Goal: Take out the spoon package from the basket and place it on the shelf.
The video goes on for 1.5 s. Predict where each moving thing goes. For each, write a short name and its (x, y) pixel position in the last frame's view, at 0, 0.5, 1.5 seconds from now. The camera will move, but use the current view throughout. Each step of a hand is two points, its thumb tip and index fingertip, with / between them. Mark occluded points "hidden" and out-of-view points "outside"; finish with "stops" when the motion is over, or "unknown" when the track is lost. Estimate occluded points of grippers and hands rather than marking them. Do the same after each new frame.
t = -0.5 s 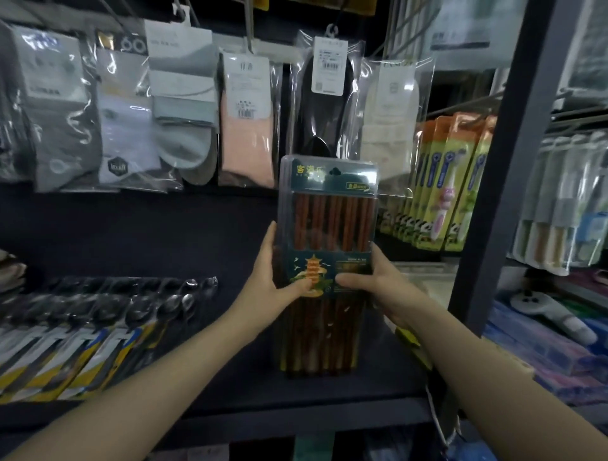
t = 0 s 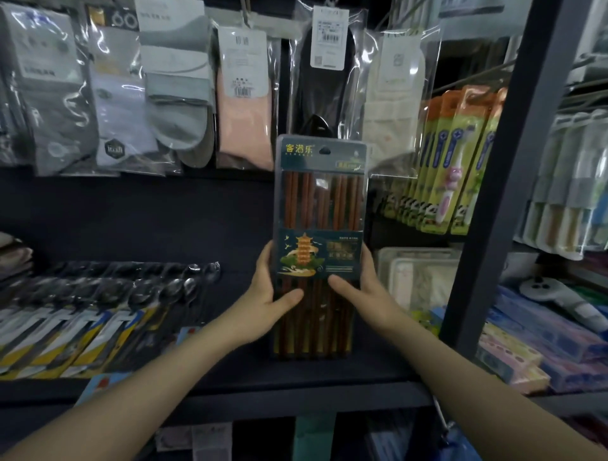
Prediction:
stack of brown chopstick packs: (319, 249) (335, 326) (356, 311)
left hand: (306, 285)/(276, 235) (318, 304)/(301, 327) (349, 293)/(333, 280)
right hand: (325, 276)/(347, 231) (335, 300)/(334, 318) (348, 381)/(340, 305)

